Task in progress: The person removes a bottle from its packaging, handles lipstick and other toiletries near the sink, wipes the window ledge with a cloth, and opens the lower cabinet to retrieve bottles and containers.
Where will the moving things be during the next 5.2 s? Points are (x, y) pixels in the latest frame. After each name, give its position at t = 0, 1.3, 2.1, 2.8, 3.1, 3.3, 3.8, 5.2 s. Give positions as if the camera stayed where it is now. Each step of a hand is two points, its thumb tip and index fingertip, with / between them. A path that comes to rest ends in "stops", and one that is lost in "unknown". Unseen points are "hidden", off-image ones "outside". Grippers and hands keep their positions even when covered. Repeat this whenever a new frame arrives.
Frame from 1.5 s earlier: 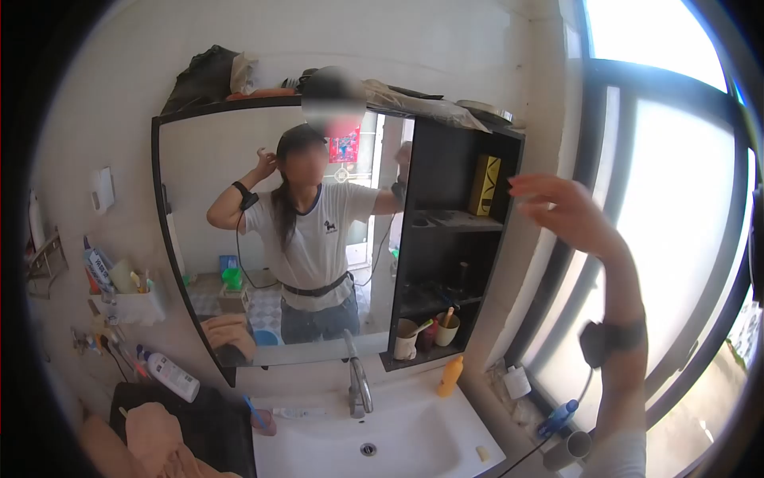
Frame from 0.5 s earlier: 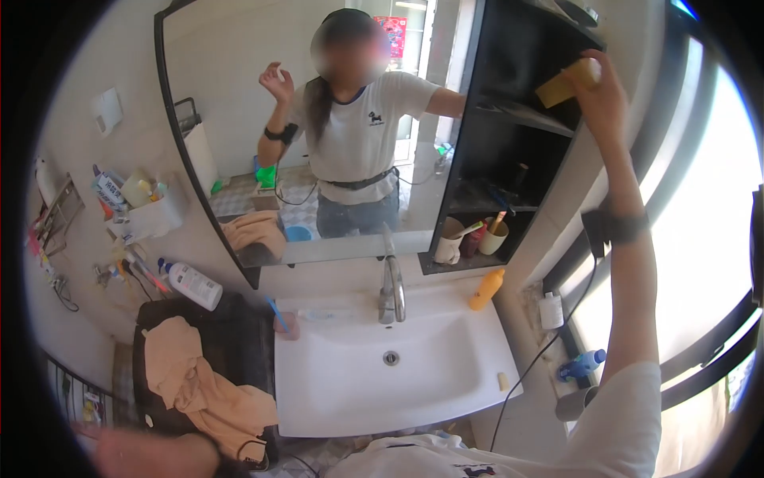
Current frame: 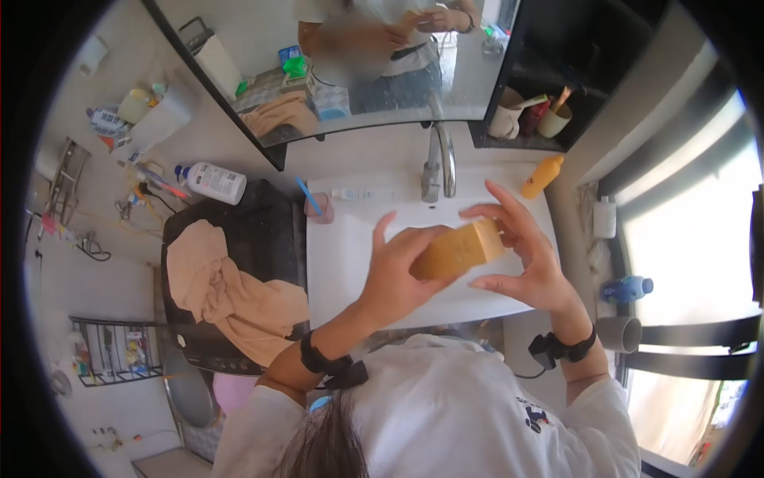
gold cardboard box: (457, 251) (479, 253) (469, 249) (464, 249) (460, 272) (464, 252) (455, 269) (454, 281)
left hand: (458, 278)/(450, 229) (443, 280)/(421, 203) (441, 269)/(456, 233) (418, 261)/(431, 232) (413, 256)/(419, 233) (458, 290)/(437, 206) (458, 270)/(460, 240) (462, 277)/(469, 255)
right hand: (475, 283)/(488, 182) (519, 238)/(497, 229) (501, 241)/(475, 237) (501, 251)/(479, 248) (504, 255)/(481, 250) (497, 253)/(467, 249) (476, 285)/(475, 251) (482, 295)/(481, 271)

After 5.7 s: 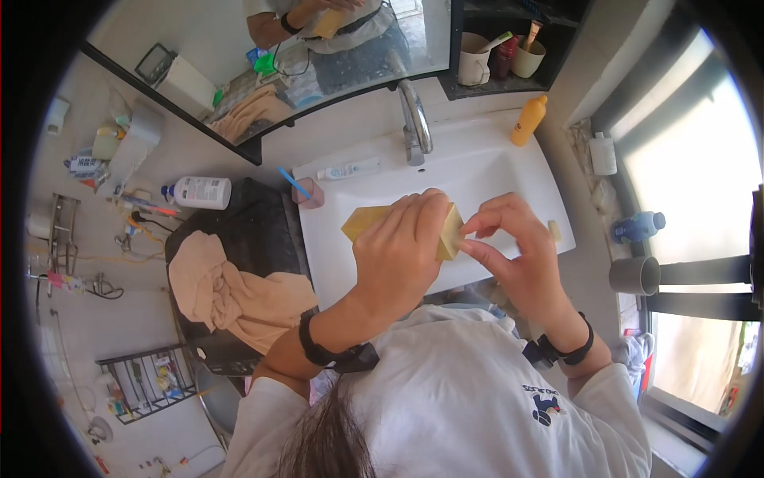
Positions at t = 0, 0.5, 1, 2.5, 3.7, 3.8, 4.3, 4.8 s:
gold cardboard box: (400, 227) (394, 228) (431, 235) outside (559, 477) outside outside (575, 467)
left hand: (440, 225)/(441, 200) (443, 224)/(443, 201) (464, 244)/(470, 218) outside outside outside outside outside
right hand: (466, 240)/(471, 220) (459, 249)/(465, 240) (475, 265)/(480, 256) outside outside outside outside outside

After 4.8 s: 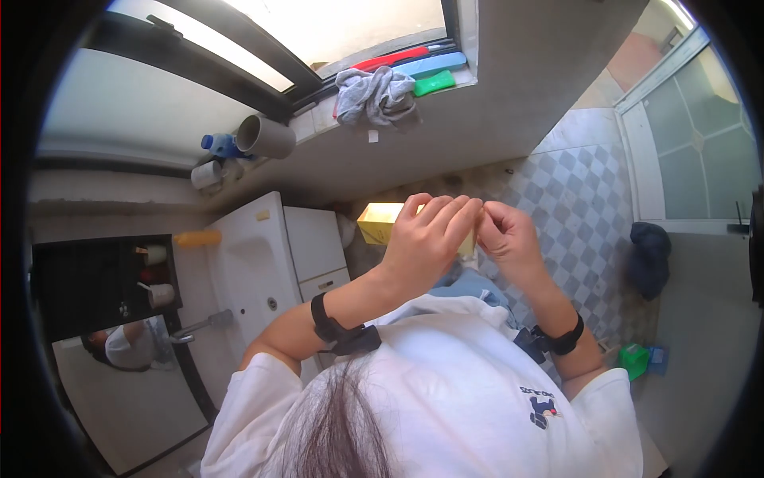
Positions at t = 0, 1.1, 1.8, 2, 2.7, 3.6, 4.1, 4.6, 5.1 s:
gold cardboard box: (400, 223) (432, 249) (388, 301) (384, 299) (432, 252) (402, 215) (301, 132) (426, 200) (417, 228)
left hand: (455, 238)/(480, 199) (450, 282)/(462, 174) (432, 294)/(477, 248) (429, 312)/(463, 259) (449, 282)/(437, 177) (404, 240)/(350, 204) (268, 174)/(265, 167) (409, 236)/(384, 194) (420, 247)/(410, 193)
right hand: (475, 215)/(483, 229) (483, 235)/(466, 203) (445, 268)/(427, 253) (432, 250)/(425, 240) (444, 213)/(439, 205) (549, 159)/(539, 150) (512, 217)/(509, 209) (455, 195)/(465, 134) (446, 247)/(437, 196)

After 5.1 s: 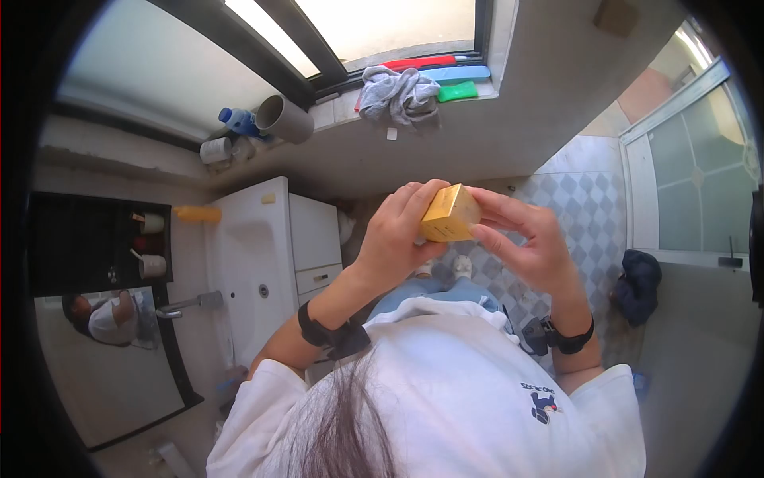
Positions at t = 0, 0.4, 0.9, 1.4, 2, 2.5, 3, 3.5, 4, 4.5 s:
gold cardboard box: (448, 215) (450, 220) (442, 222) (412, 184) (407, 205) (446, 209) (440, 218) (439, 219) (430, 223) (434, 231)
clear plastic wrap: hidden hidden (474, 213) (454, 192) hidden hidden hidden hidden hidden hidden
left hand: (442, 237)/(444, 182) (436, 244)/(450, 184) (433, 251)/(455, 198) (444, 214)/(426, 168) (425, 186)/(422, 176) (448, 222)/(450, 174) (432, 228)/(442, 179) (436, 230)/(449, 179) (432, 234)/(445, 186) (435, 247)/(448, 194)
right hand: (477, 233)/(473, 186) (482, 230)/(475, 201) (479, 213)/(476, 204) (544, 205)/(546, 204) (548, 202)/(547, 197) (470, 220)/(468, 173) (465, 234)/(460, 184) (470, 235)/(466, 188) (465, 244)/(460, 194) (458, 250)/(453, 212)

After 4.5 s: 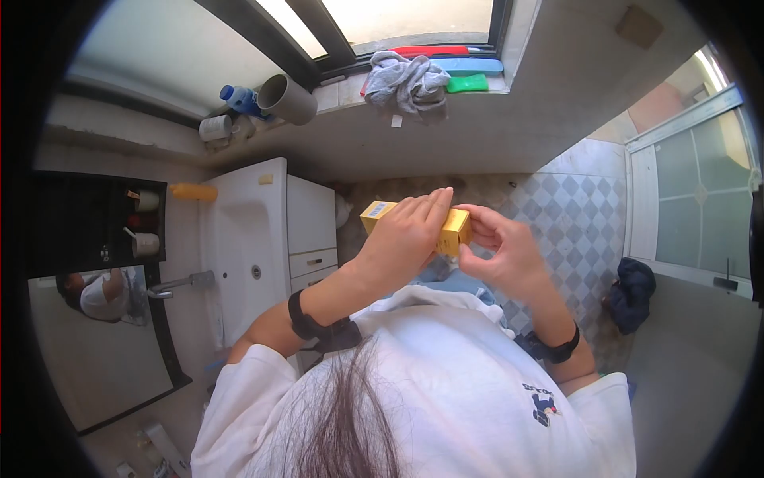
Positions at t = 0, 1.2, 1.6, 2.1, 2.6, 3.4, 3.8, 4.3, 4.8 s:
gold cardboard box: (436, 227) (433, 232) (438, 249) (427, 250) (399, 248) (299, 196) (248, 223) (262, 198) (283, 175)
small amber bottle: hidden hidden hidden hidden (455, 227) (343, 117) (320, 78) stops
left hand: (435, 243)/(453, 190) (442, 252)/(450, 197) (441, 270)/(460, 219) (430, 271)/(438, 210) (419, 258)/(420, 228) (294, 213)/(280, 184) (242, 227)/(226, 211) (254, 193)/(239, 183) (280, 163)/(261, 146)
right hand: (459, 249)/(457, 209) (471, 239)/(452, 217) (460, 250)/(453, 229) (454, 228)/(456, 229) (466, 211)/(455, 205) (318, 107)/(325, 53) (308, 77)/(297, 53) (311, 81)/(304, 55) (279, 93)/(280, 71)

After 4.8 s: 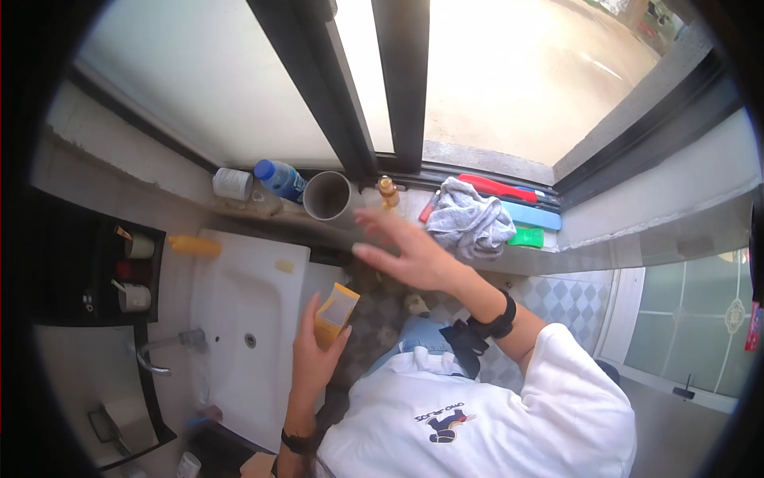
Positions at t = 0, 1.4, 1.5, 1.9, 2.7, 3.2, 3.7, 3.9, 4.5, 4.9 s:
gold cardboard box: (333, 315) (503, 156) (492, 163) stops
blue-handled razor: hidden hidden hidden hidden (91, 268) (81, 293) (124, 337) (176, 338) (266, 200) (272, 195)
left hand: (347, 328)/(321, 296) (294, 389)/(283, 377) (291, 400)/(280, 389) (283, 435)/(274, 424) (277, 464)/(270, 460) (237, 439)/(229, 433) (242, 432)/(236, 426) (249, 432)/(244, 425) (247, 423)/(242, 416) (251, 430)/(246, 424)
right hand: (366, 255)/(364, 208) (516, 147)/(521, 150) (513, 135)/(530, 136) (211, 295)/(194, 288) (94, 271)/(91, 258) (86, 287)/(90, 299) (127, 329)/(134, 337) (183, 325)/(185, 329) (272, 205)/(275, 195) (274, 203)/(280, 192)

